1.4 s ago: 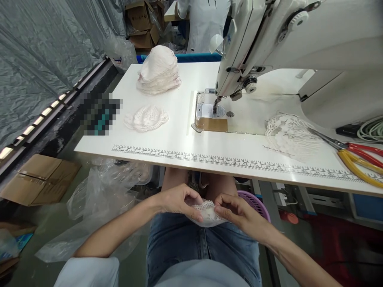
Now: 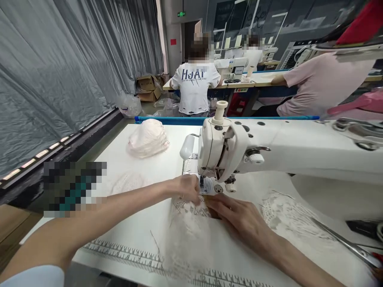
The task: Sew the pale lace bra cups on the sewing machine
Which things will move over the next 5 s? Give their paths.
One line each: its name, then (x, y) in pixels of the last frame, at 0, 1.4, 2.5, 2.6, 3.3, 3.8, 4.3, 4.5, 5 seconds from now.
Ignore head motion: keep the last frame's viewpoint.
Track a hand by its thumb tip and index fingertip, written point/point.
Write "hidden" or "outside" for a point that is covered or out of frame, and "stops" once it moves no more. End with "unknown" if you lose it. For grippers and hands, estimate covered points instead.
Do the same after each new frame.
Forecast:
pale lace bra cup with mesh lining: (189, 230) (192, 200) (192, 188) (192, 187) (194, 183) (190, 241) outside outside outside
left hand: (200, 205)/(194, 199) (193, 186)/(203, 184) (198, 197)/(202, 196) (199, 196)/(203, 196) (209, 205)/(203, 186) (179, 236)/(185, 238) outside outside outside
right hand: (220, 207)/(205, 203) (217, 202)/(203, 194) (219, 200)/(204, 191) (219, 200)/(204, 190) (216, 198)/(207, 190) (203, 259)/(202, 246) outside outside outside

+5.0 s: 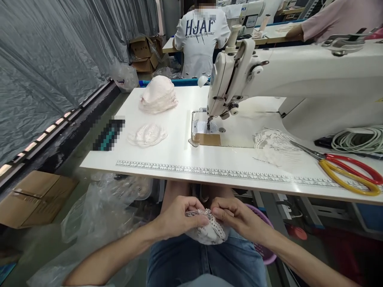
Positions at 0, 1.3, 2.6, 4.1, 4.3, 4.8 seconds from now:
pale lace bra cup with mesh lining: (208, 228) (203, 216) (204, 216) (208, 221) stops
left hand: (211, 221)/(205, 217) (209, 213)/(208, 214) (211, 224)/(207, 215) (210, 219)/(204, 225) (208, 217)/(205, 225) (205, 215)/(208, 222)
right hand: (212, 208)/(221, 222) (210, 204)/(212, 209) (211, 199)/(213, 207) (233, 219)/(228, 222) (215, 220)/(212, 216) (218, 218)/(213, 211)

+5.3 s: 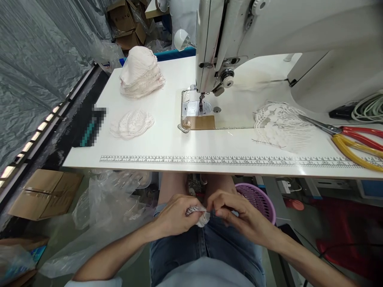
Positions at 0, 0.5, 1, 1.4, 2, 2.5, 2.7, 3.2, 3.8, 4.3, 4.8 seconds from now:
pale lace bra cup with mesh lining: (200, 215) (207, 209) (204, 207) (202, 208) (203, 208) (203, 208) (204, 209) (204, 209) (204, 210) (201, 209) (201, 208)
left hand: (199, 211)/(203, 218) (205, 205)/(208, 208) (206, 200)/(205, 206) (209, 203)/(205, 206) (211, 206)/(209, 206) (210, 207)/(209, 206) (210, 208)/(209, 208) (209, 208)/(210, 207) (207, 209)/(209, 209) (203, 206)/(210, 209) (202, 205)/(205, 210)
right hand: (215, 209)/(217, 219) (234, 209)/(224, 196) (209, 201)/(215, 210) (216, 199)/(212, 200) (214, 201)/(212, 204) (225, 196)/(226, 204) (225, 194)/(226, 202) (218, 205)/(221, 209) (225, 200)/(227, 207) (218, 202)/(213, 205) (213, 211)/(213, 214)

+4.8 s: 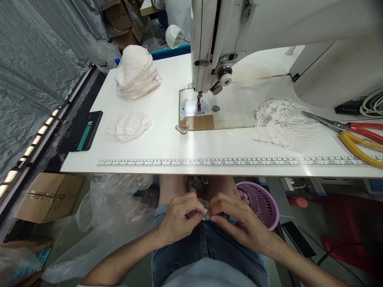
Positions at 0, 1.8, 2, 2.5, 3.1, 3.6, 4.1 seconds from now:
left hand: (202, 209)/(205, 215) (206, 212)/(202, 211) (213, 213)/(205, 210) (209, 211)/(204, 210) (202, 212)/(201, 208) (205, 210)/(202, 207) (200, 220)/(206, 218)

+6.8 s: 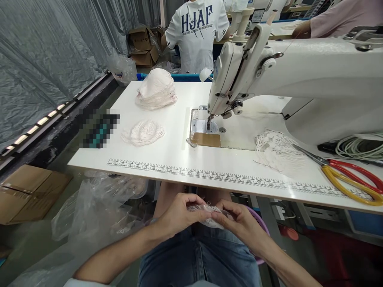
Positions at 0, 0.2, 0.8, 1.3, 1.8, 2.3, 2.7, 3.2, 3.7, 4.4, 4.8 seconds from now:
pale lace bra cup with mesh lining: (209, 216) (204, 214) (190, 146) (199, 134) (201, 127) (201, 124) (200, 121) (202, 116) (197, 115) (193, 117) (194, 119)
flat white scalloped lace panel: (277, 152) (277, 152) (277, 152) (277, 152) (277, 152) (277, 152) (277, 152) (277, 152) (244, 145) (238, 139) (239, 139)
left hand: (213, 212)/(210, 211) (207, 199)/(203, 201) (210, 133)/(207, 133) (205, 117)/(203, 123) (210, 135)/(210, 125) (207, 132)/(208, 126) (198, 132)/(197, 140) (218, 130)/(217, 129) (208, 125)/(213, 131) (210, 125)/(212, 127) (211, 130)/(212, 130)
right hand: (212, 210)/(219, 222) (210, 204)/(220, 217) (228, 137)/(213, 136) (220, 135)/(207, 135) (215, 140)/(209, 134) (213, 141)/(208, 133) (215, 140)/(207, 134) (209, 149)/(211, 140) (246, 140)/(244, 141) (224, 129)/(216, 129) (224, 130)/(216, 129)

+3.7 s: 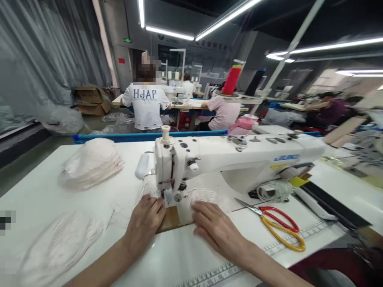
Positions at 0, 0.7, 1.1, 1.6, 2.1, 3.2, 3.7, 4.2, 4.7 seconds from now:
flat white scalloped lace panel: (200, 203) (194, 197) stops
right hand: (199, 218)/(198, 215) (178, 202)/(170, 203) (178, 202)/(170, 201) (179, 201)/(169, 198) (181, 201)/(171, 199) (182, 201)/(179, 209) (180, 202)/(170, 201) stops

